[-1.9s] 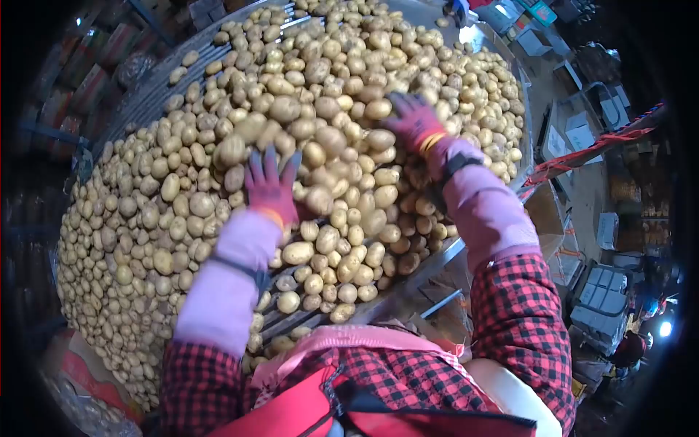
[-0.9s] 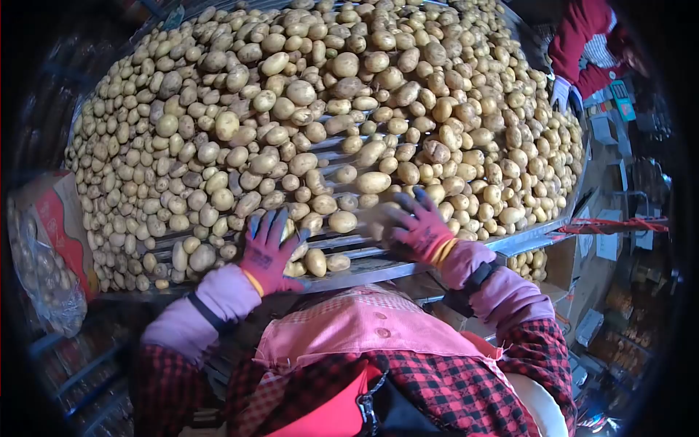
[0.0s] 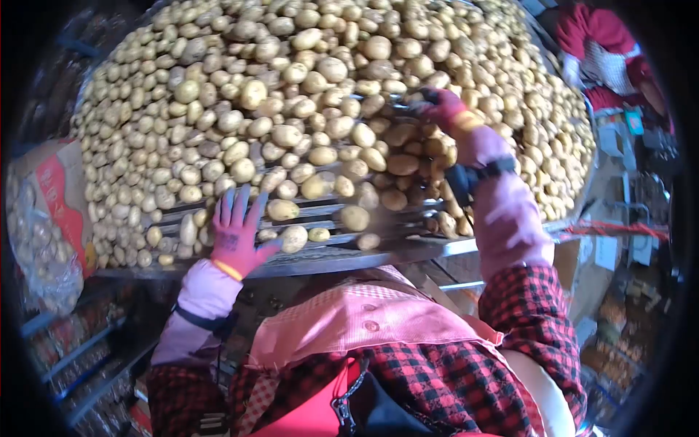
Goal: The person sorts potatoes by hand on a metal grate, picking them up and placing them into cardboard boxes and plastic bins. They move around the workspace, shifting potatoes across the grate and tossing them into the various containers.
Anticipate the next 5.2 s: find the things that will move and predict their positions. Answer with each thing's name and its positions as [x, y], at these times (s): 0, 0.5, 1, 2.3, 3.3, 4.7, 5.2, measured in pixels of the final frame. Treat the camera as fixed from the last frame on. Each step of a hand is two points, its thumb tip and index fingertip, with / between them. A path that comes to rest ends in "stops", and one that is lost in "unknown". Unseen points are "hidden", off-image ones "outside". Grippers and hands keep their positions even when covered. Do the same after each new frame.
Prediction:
oblong yellow potato: [283, 210] [287, 210] [335, 165] [372, 250] hidden hidden hidden
left hand: [275, 244]/[261, 194] [289, 241]/[283, 181] [347, 189]/[335, 135] [370, 261]/[376, 235] [248, 256]/[198, 229] [282, 246]/[282, 196] [315, 257]/[333, 209]
right hand: [418, 109]/[413, 97] [489, 278]/[498, 262] [417, 148]/[422, 114] [423, 322]/[463, 301] [408, 222]/[397, 178] [500, 187]/[519, 164] [377, 259]/[389, 227]

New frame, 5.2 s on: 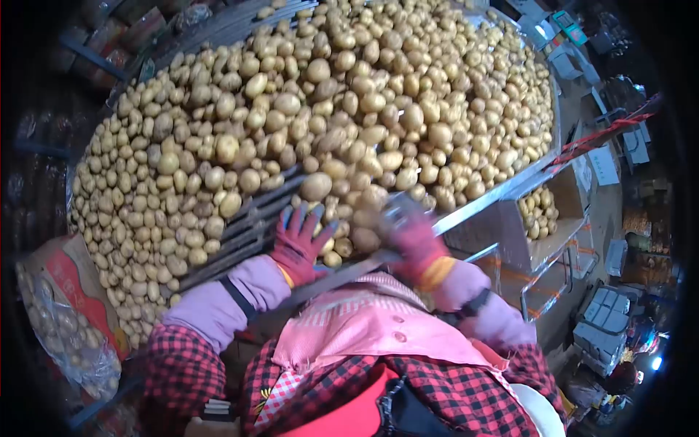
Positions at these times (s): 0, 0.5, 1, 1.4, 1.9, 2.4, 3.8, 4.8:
round yellow potato: hidden hidden hidden hidden hidden hidden [283, 187] [368, 221]
left hand: [328, 273]/[329, 224] [343, 117]/[327, 73] [214, 260]/[176, 244] [257, 243]/[220, 217] [204, 291]/[171, 275] [202, 296]/[180, 278] [269, 235]/[261, 206] [383, 253]/[381, 201]
right hand: [383, 253]/[383, 219] [421, 113]/[410, 78] [382, 131]/[367, 111] [301, 196]/[286, 173] [363, 227]/[333, 202] [330, 146]/[312, 122] [401, 168]/[414, 137] [369, 222]/[372, 200]

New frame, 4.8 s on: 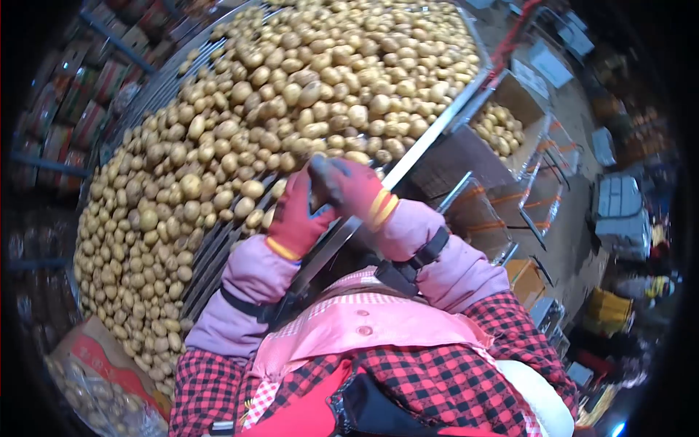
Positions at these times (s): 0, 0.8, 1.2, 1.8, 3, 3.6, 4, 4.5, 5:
round yellow potato: [318, 186] [543, 219] hidden hidden hidden hidden hidden hidden hidden
oval tan potato: hidden hidden hidden hidden [423, 176] [439, 145] hidden hidden hidden
spotted oval potato: hidden hidden hidden hidden [353, 182] [353, 182] [269, 221] [271, 208] [511, 128]
left hand: [341, 206]/[317, 161] [429, 233]/[434, 198] [273, 252]/[238, 222] [297, 239]/[282, 201] [310, 218]/[314, 185] [244, 250]/[231, 229] [272, 240]/[263, 210] [289, 218]/[297, 219] [283, 200]/[255, 173]
right hand: [318, 186]/[316, 169] [548, 220]/[547, 208] [486, 185]/[506, 167] [290, 110]/[287, 86] [438, 141]/[410, 143] [450, 123]/[425, 129] [386, 133]/[378, 113] [298, 231]/[277, 197] [491, 126]/[508, 113]

